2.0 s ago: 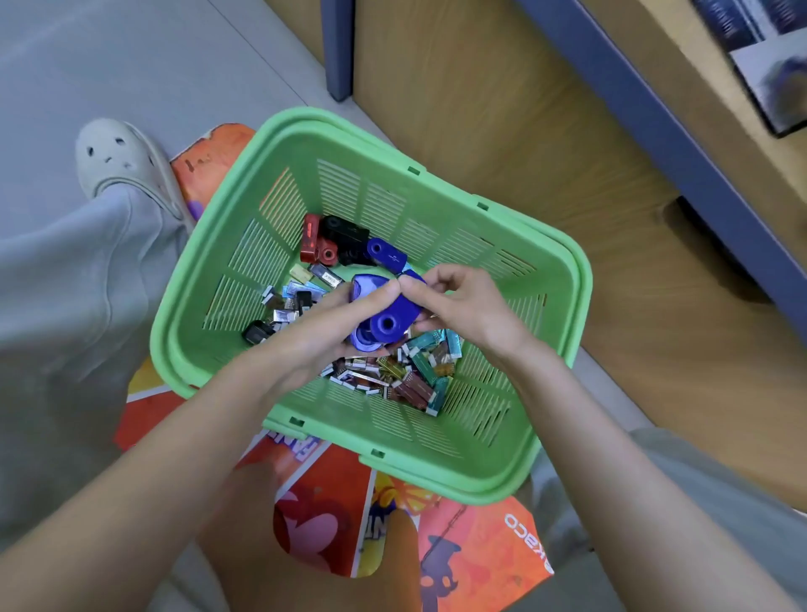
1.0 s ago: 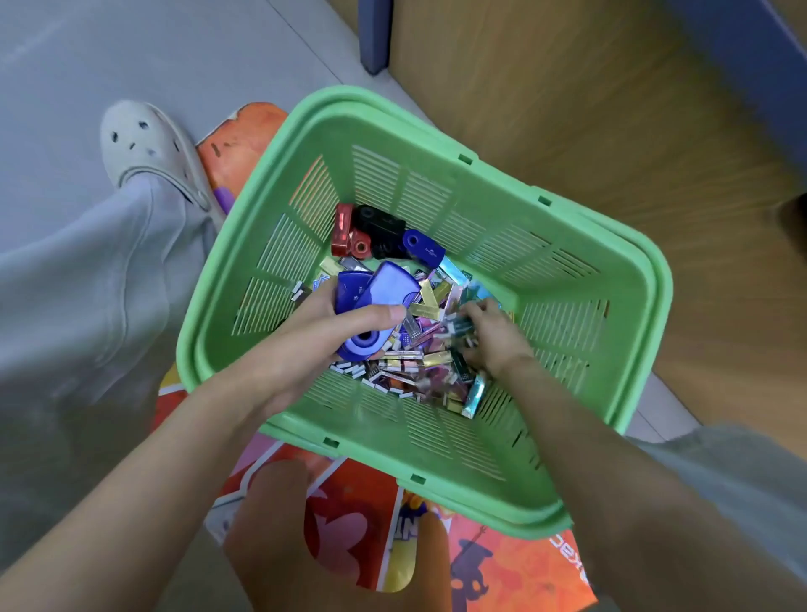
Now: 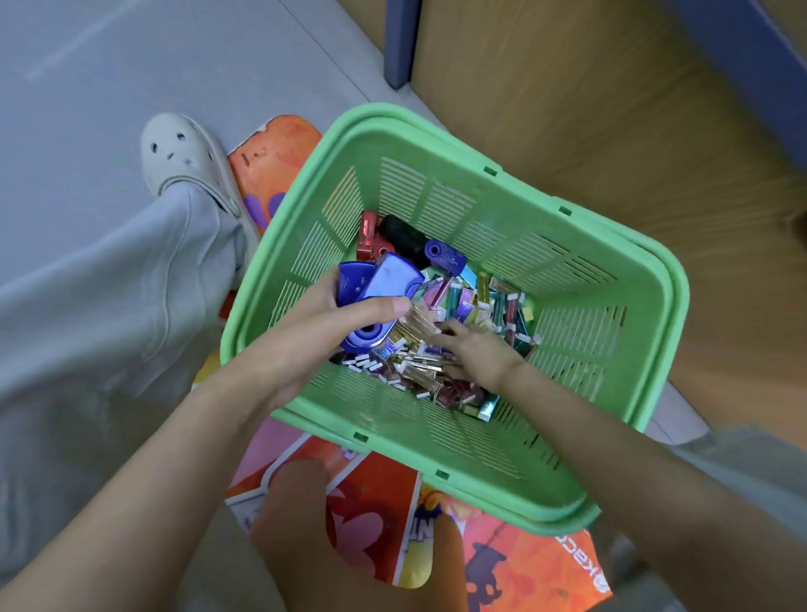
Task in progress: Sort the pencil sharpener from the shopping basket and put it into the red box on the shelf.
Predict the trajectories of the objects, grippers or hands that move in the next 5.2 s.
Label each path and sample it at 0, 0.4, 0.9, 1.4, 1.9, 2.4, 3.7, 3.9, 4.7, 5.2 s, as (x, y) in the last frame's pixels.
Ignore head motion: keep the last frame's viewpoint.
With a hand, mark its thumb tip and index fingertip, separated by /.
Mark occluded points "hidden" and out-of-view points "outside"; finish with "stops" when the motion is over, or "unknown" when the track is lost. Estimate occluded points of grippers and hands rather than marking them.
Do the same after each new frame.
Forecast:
bunch of blue pencil sharpeners: (376, 298) (353, 296) (353, 301) (341, 299) (268, 245) (331, 210) (306, 160) (304, 163) (314, 176) (316, 186)
black pencil sharpener: (368, 316) (368, 316) (368, 316) (368, 316) (368, 316) (355, 334) (370, 273) (380, 271) (418, 264) (418, 264)
black pencil sharpener: hidden hidden hidden hidden hidden hidden hidden hidden (325, 266) (366, 284)
pile of small colorful pencil lead cases: (441, 343) (437, 344) (452, 339) (438, 356) (446, 336) (428, 339) (386, 328) (411, 319) (417, 322) (400, 329)
left hand: (413, 312)/(399, 276) (397, 312)/(383, 279) (385, 311)/(376, 283) (381, 330)/(360, 275) (309, 272)/(290, 217) (380, 227)/(345, 184) (345, 153)/(299, 126) (344, 154)/(297, 127) (352, 173)/(313, 152) (373, 192)/(318, 156)
right hand: (445, 365)/(422, 334) (491, 348)/(479, 306) (397, 352)/(406, 304) (483, 369)/(473, 329) (363, 319)/(396, 290) (364, 350)/(367, 318) (381, 282)/(379, 260) (359, 308)/(378, 257) (356, 317)/(377, 277) (402, 331)/(402, 303)

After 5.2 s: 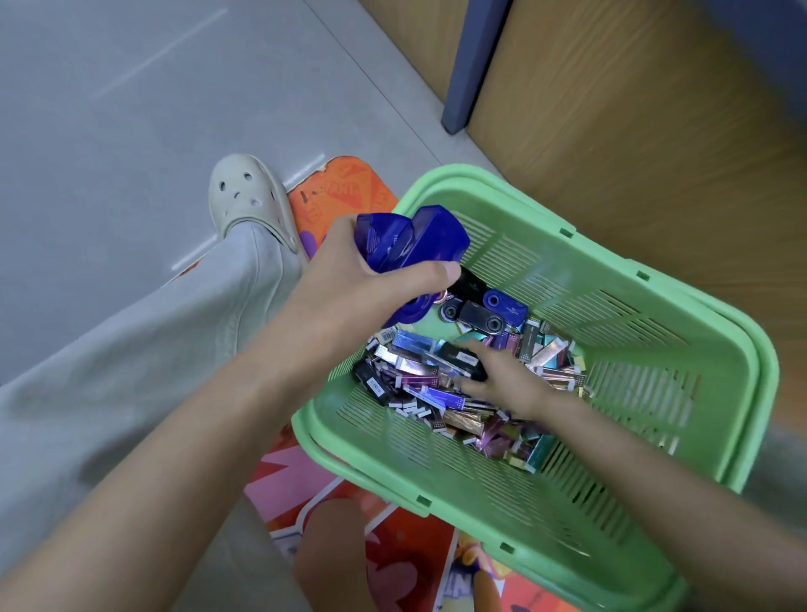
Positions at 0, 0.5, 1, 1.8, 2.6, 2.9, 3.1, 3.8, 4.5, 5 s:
bunch of blue pencil sharpeners: (412, 256) (421, 254) (413, 257) (421, 259) (408, 254) (411, 261) (415, 259) (433, 270) (416, 247) (402, 240)
black pencil sharpener: (463, 361) (504, 388) (552, 419) (552, 419) (552, 419) (552, 419) (552, 419) (537, 435) (491, 290) (462, 274)
black pencil sharpener: (373, 381) (373, 381) (373, 381) (416, 342) (479, 295) (500, 296) stops
pile of small colorful pencil lead cases: (477, 395) (494, 397) (491, 385) (508, 399) (466, 393) (488, 380) (492, 380) (485, 398) (485, 398) (480, 389)
left hand: (478, 271)/(410, 222) (482, 260)/(418, 225) (470, 267)/(408, 227) (487, 271)/(420, 227) (458, 262)/(410, 226) (465, 269)/(413, 234) (469, 270)/(415, 230) (496, 286)/(432, 238) (484, 261)/(419, 223) (458, 255)/(415, 223)
right hand: (453, 378)/(453, 348) (415, 376)/(428, 324) (398, 382)/(419, 344) (403, 375)/(423, 325) (485, 314)/(490, 292) (400, 401)/(417, 362) (381, 399)/(408, 358) (505, 448)/(502, 401) (487, 306)/(498, 272) (401, 340)/(405, 306)

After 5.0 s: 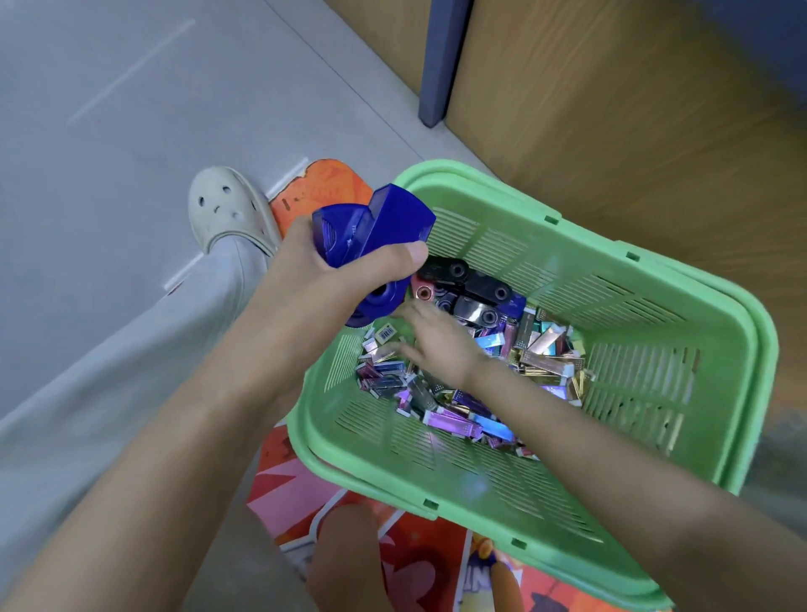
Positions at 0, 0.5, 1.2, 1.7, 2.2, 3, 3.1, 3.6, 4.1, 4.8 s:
pile of small colorful pencil lead cases: (473, 385) (478, 379) (470, 385) (485, 378) (478, 386) (490, 397) (491, 388) (488, 379) (492, 379) (500, 393)
left hand: (430, 257)/(388, 227) (419, 254)/(379, 235) (430, 279)/(378, 250) (440, 289)/(391, 261) (428, 282)/(385, 253) (432, 284)/(369, 243) (422, 273)/(368, 242) (391, 267)/(356, 240) (395, 264)/(352, 240) (421, 289)/(372, 260)
right hand: (391, 343)/(393, 308) (365, 381)/(374, 346) (468, 444)/(457, 425) (396, 364)/(405, 325) (415, 401)/(412, 381) (445, 371)/(424, 349) (424, 369)/(386, 340) (370, 375)/(382, 365) (387, 407)/(393, 407) (463, 399)/(447, 385)

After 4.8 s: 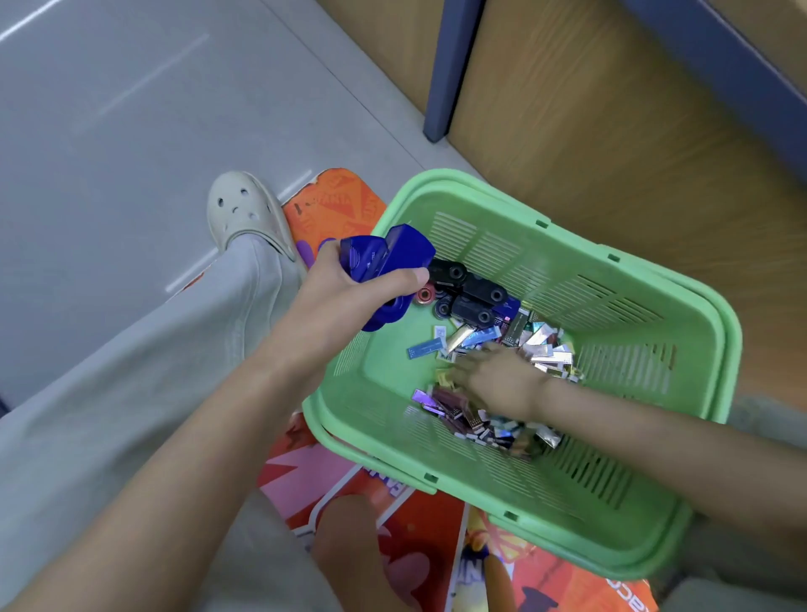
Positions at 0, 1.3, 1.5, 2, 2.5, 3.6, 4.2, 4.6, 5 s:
bunch of blue pencil sharpeners: (386, 269) (459, 340) (469, 340) stops
black pencil sharpener: (473, 312) (473, 312) (473, 312) (473, 312) (469, 319) (419, 338) (413, 340) (409, 341) (421, 343)
pile of small colorful pencil lead cases: (498, 382) (532, 385) (540, 382) (531, 379) (534, 373) (523, 369) (518, 372) (519, 374) (527, 374)
left hand: (434, 272)/(388, 251) (425, 357)/(389, 321) (469, 335)/(455, 313) (486, 347)/(460, 327) (463, 306)/(436, 308) (384, 342)/(403, 312) (447, 355)/(436, 350) (463, 381)/(457, 363) (410, 352)/(431, 320)
right hand: (463, 391)/(448, 378) (534, 392)/(522, 365) (522, 339)/(523, 316) (516, 347)/(526, 329) (510, 318)/(520, 291) (458, 345)/(445, 325) (473, 345)/(462, 317) (497, 371)/(492, 350) (501, 360)/(491, 338)

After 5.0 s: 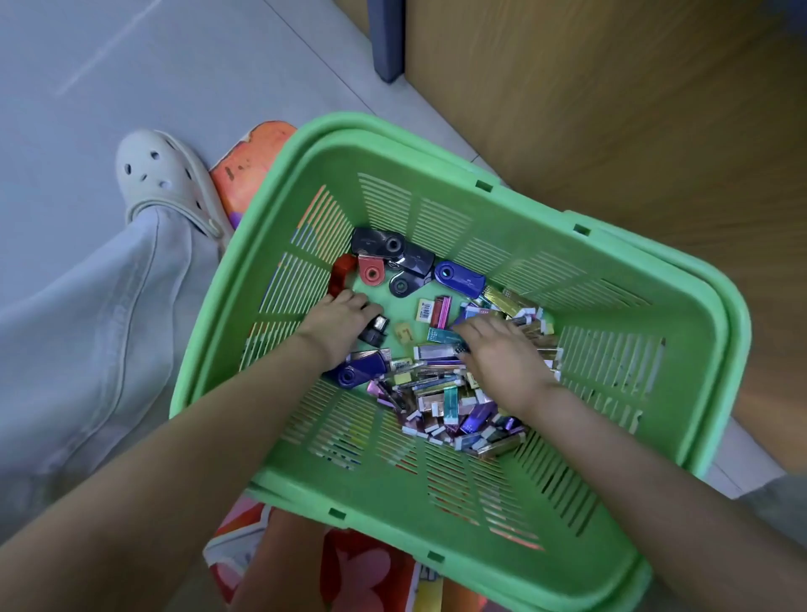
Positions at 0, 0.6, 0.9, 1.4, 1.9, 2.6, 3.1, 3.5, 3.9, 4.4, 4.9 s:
bunch of blue pencil sharpeners: (358, 368) (358, 368) (358, 368) (359, 338) (359, 322) (343, 338) stops
black pencil sharpener: (372, 328) (384, 307) (384, 300) (319, 338) (150, 307) (120, 285) (94, 295) (84, 307) (117, 292) (243, 326) (377, 258)
black pencil sharpener: (377, 242) (377, 242) (377, 242) (377, 242) (363, 266) (345, 298) (345, 305) stops
pile of small colorful pencil lead cases: (462, 381) (462, 371) (466, 374) (455, 376) (420, 385) (420, 385) (437, 375) (412, 393) (414, 398) (443, 398) (463, 398)
left hand: (357, 338)/(384, 300) (384, 314)/(375, 281) (384, 296)/(372, 274) (329, 326)/(349, 291) (197, 279)/(214, 246) (185, 257)/(196, 227) (157, 269)/(191, 229) (159, 275)/(187, 240) (170, 263)/(189, 232) (279, 295)/(283, 261) (377, 271)/(361, 232)
right hand: (459, 348)/(450, 321) (394, 360)/(391, 325) (415, 356)/(424, 338) (372, 389)/(374, 359) (356, 320)/(388, 329) (348, 303)/(364, 292) (364, 375)/(371, 351) (370, 373)/(378, 369) (392, 365)/(397, 330) (410, 401)/(400, 366) (456, 391)/(445, 348)

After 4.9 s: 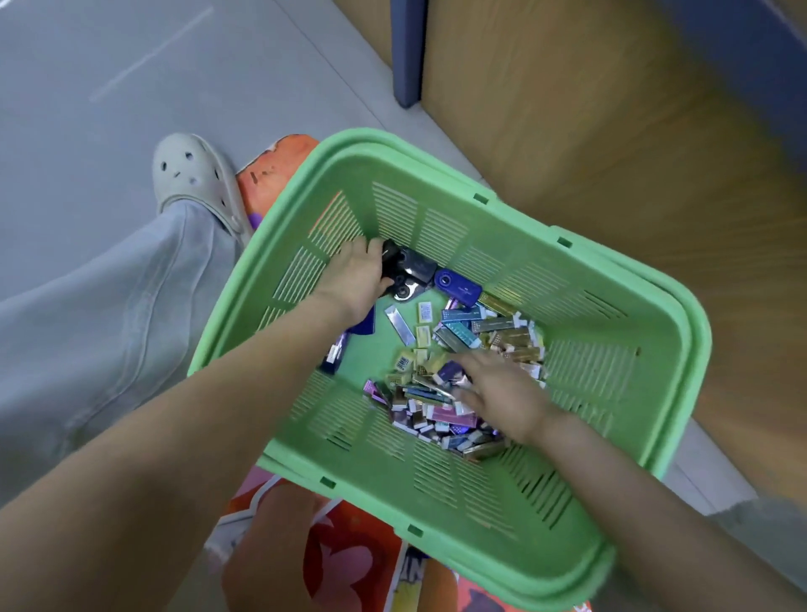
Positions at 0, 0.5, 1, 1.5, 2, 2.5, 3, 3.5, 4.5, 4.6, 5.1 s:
black pencil sharpener: (390, 259) (422, 307) (418, 282) (402, 259) (412, 259) stops
blue pencil sharpener: (458, 286) (458, 286) (458, 286) (421, 305) (432, 334) (393, 251) (371, 254) stops
pile of small colorful pencil lead cases: (456, 379) (471, 369) (469, 367) (459, 360) (466, 370) (457, 364) (459, 362) (463, 364) (464, 366) (467, 366) (473, 372)
left hand: (388, 273)/(377, 238) (419, 331)/(402, 302) (408, 301)/(397, 273) (405, 292)/(404, 275) (438, 353)/(427, 312) (395, 261)/(386, 228) (412, 337)/(406, 327) (451, 352)/(425, 320) (459, 327)/(432, 306) (460, 328)/(439, 308) (465, 386)/(460, 348)
right hand: (451, 388)/(444, 350) (439, 340)/(445, 298) (454, 359)/(458, 343) (451, 303)/(453, 275) (460, 327)/(463, 301) (444, 314)/(451, 277) (448, 299)/(453, 294) (483, 327)/(496, 296) (481, 328)/(506, 303) (485, 340)/(509, 318) (475, 388)/(479, 342)

